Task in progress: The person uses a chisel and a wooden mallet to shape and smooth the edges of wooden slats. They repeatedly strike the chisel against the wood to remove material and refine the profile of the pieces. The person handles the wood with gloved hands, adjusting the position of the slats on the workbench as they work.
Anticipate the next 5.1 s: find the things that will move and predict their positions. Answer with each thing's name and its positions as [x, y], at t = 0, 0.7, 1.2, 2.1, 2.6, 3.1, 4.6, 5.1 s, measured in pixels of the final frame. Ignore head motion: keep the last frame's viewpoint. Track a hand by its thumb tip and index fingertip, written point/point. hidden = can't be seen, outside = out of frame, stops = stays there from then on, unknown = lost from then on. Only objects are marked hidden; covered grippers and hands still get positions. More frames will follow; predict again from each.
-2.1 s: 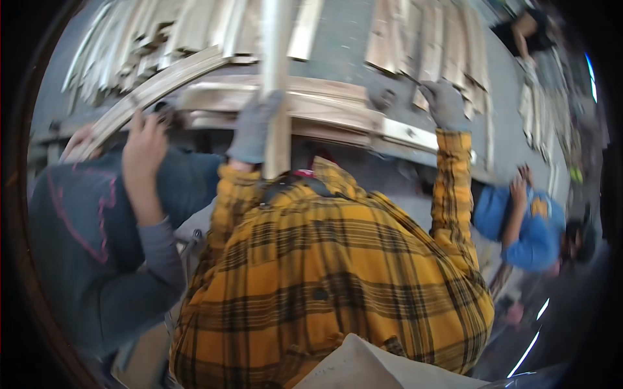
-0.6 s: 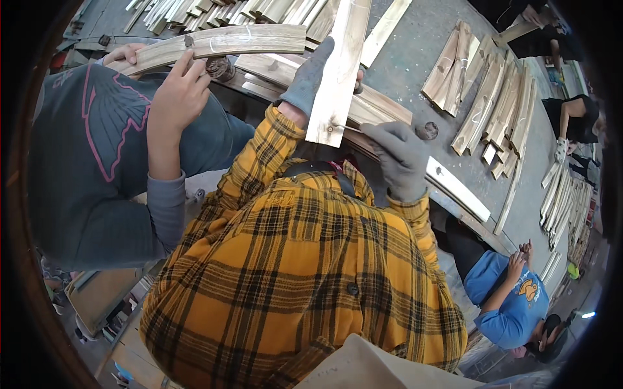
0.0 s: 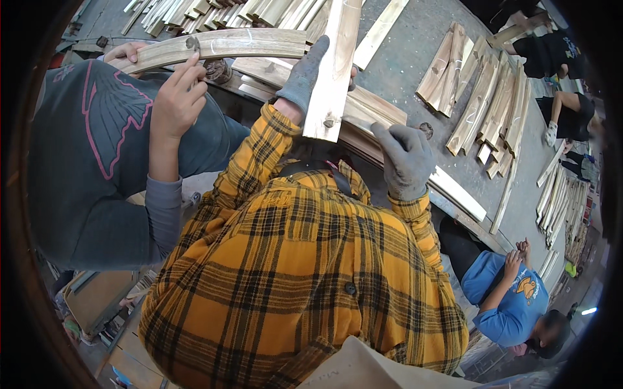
thin metal blade tool: [358, 126] [355, 142] [415, 57] [355, 39] [378, 71] [389, 44] [381, 61] [383, 65]
wooden slat with end knot and chalk mark: [337, 58] [354, 37] [408, 56] hidden hidden hidden hidden hidden
pale curved slat with two edge knots: [381, 31] [381, 31] [381, 31] [384, 22] [365, 55] [346, 60] [365, 60] [368, 59]
left hand: [323, 39]/[346, 51] [336, 35]/[360, 51] [402, 91]/[387, 76] [351, 119]/[347, 107] [354, 92]/[363, 96] [313, 96]/[325, 101] [315, 130]/[329, 103] [317, 129]/[330, 102]
right hand: [384, 143]/[373, 126] [367, 153]/[367, 140] [401, 60]/[399, 60] [350, 48]/[385, 37] [369, 79]/[388, 67] [386, 50]/[380, 54] [400, 85]/[391, 65] [404, 91]/[393, 72]

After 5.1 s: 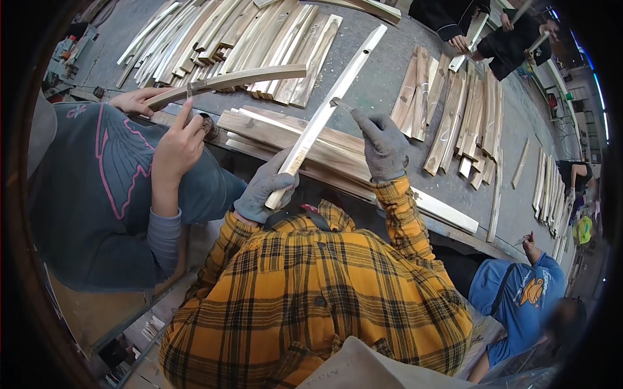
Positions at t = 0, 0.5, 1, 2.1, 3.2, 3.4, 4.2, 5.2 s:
thin metal blade tool: [347, 108] [343, 120] [370, 107] [378, 108] [396, 109] [397, 107] [392, 106] [291, 61]
pale curved slat with two edge knots: [330, 106] [330, 108] [345, 105] [373, 102] [381, 99] [377, 99] [377, 100] [335, 100]
left hand: [291, 176]/[303, 149] [290, 178]/[302, 152] [281, 162]/[312, 165] [298, 155]/[344, 158] [315, 165]/[342, 155] [320, 174]/[338, 147] [321, 180]/[334, 146] [304, 174]/[309, 144]
right hand: [369, 128]/[355, 113] [363, 131]/[354, 117] [375, 125]/[375, 115] [380, 126]/[389, 111] [402, 128]/[406, 115] [406, 126]/[409, 111] [402, 127]/[402, 112] [329, 62]/[308, 46]

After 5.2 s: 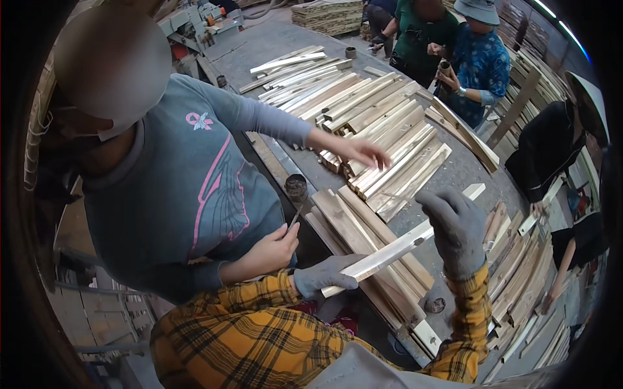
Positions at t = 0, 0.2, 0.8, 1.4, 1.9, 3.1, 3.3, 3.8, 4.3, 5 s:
thin metal blade tool: [402, 197] [372, 164] hidden hidden [398, 75] hidden hidden hidden hidden hidden
pale curved slat with two edge knots: [414, 239] [411, 234] [393, 210] [374, 193] [383, 199] [382, 203] [427, 198] [431, 225] [428, 224] [442, 238]
left hand: [359, 285]/[373, 260] [358, 284]/[372, 253] [354, 266]/[366, 237] [346, 259]/[350, 228] [342, 268]/[346, 239] [348, 248]/[367, 236] [371, 262]/[383, 244] [376, 269]/[392, 244] [372, 268]/[389, 244] [384, 279]/[404, 255]
right hand: [428, 212]/[421, 195] [413, 179]/[399, 160] [432, 91]/[429, 82] [407, 125]/[406, 122] [416, 82]/[410, 73] [420, 356]/[417, 353] [386, 352]/[385, 353] [411, 329]/[406, 329] [409, 327]/[404, 328] [406, 333]/[403, 333]

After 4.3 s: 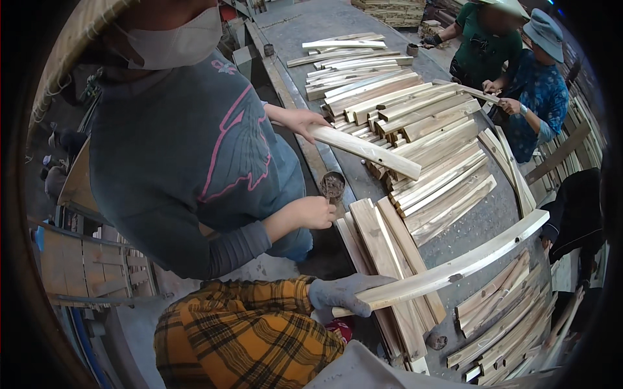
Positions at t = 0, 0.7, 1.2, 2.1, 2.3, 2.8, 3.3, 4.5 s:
pale curved slat with two edge knots: [453, 272] [462, 297] [467, 300] [451, 319] [456, 325] [456, 332] [458, 338] [497, 368]
left hand: [368, 316]/[399, 283] [378, 334]/[412, 303] [379, 335]/[415, 302] [372, 337]/[402, 317] [375, 340]/[408, 316] [376, 351]/[409, 322] [379, 312]/[395, 325] [431, 314]/[431, 320]
right hand: [385, 360]/[380, 360] [381, 363]/[377, 362] [388, 356]/[384, 358] [386, 354]/[378, 356] [386, 354]/[377, 355] [389, 352]/[379, 353] [383, 354]/[381, 352] [440, 344]/[445, 336]

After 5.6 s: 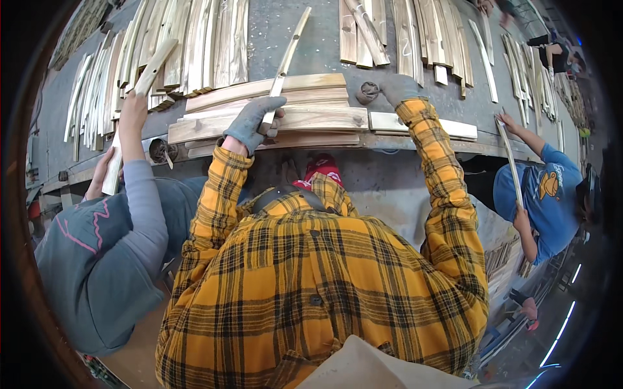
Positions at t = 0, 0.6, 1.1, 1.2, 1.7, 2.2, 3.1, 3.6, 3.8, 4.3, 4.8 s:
thin metal blade tool: [377, 90] [381, 96] [348, 90] [332, 96] [306, 83] [307, 80] [291, 91] [289, 88] hidden hidden hidden
curved wooden slat with dark knots: [286, 62] [287, 62] [304, 67] [302, 71] [300, 62] [287, 59] [268, 56] [269, 63] [280, 69] [280, 74] [273, 73]
left hand: [281, 99]/[278, 104] [279, 101]/[280, 102] [290, 124]/[295, 113] [288, 125]/[290, 119] [290, 125]/[296, 115] [284, 132]/[286, 105] [272, 140]/[274, 112] [274, 142]/[274, 114] [277, 144]/[280, 116] [276, 144]/[276, 115] [269, 142]/[275, 122]
right hand: [386, 85]/[385, 86] [389, 97]/[389, 97] [364, 101]/[358, 93] [345, 106]/[339, 95] [324, 98]/[317, 81] [330, 93]/[319, 76] [324, 102]/[307, 91] [317, 100]/[304, 85] [356, 100]/[343, 90] [377, 88]/[376, 83] [381, 90]/[380, 90]

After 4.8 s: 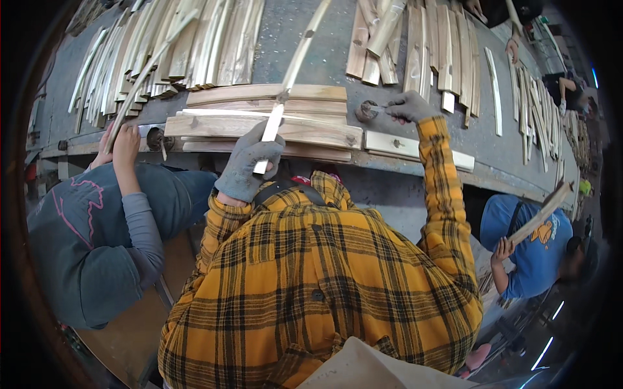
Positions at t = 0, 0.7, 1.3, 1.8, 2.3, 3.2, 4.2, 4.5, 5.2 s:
thin metal blade tool: hidden [286, 88] [271, 90] [270, 91] [267, 93] [273, 93] [373, 104] [387, 107] [363, 92]
curved wooden slat with dark knots: [290, 80] [285, 66] [270, 68] [273, 67] [268, 67] [271, 65] [345, 29] stops
broad tan slat with knots and chalk mark: hidden hidden hidden hidden hidden hidden [273, 60] [276, 67] [254, 56]
left hand: [278, 145]/[285, 127] [266, 141]/[273, 126] [255, 144]/[260, 123] [263, 149]/[262, 119] [253, 147]/[261, 120] [259, 145]/[269, 117] [273, 152]/[254, 114] [265, 156]/[246, 118] [254, 153]/[226, 114]
right hand: [386, 109]/[385, 109] [320, 102]/[305, 89] [298, 96]/[287, 84] [295, 97]/[284, 85] [291, 101]/[281, 90] [293, 104]/[286, 91] [414, 99]/[411, 94] [394, 106]/[392, 103] [377, 95]/[371, 89]

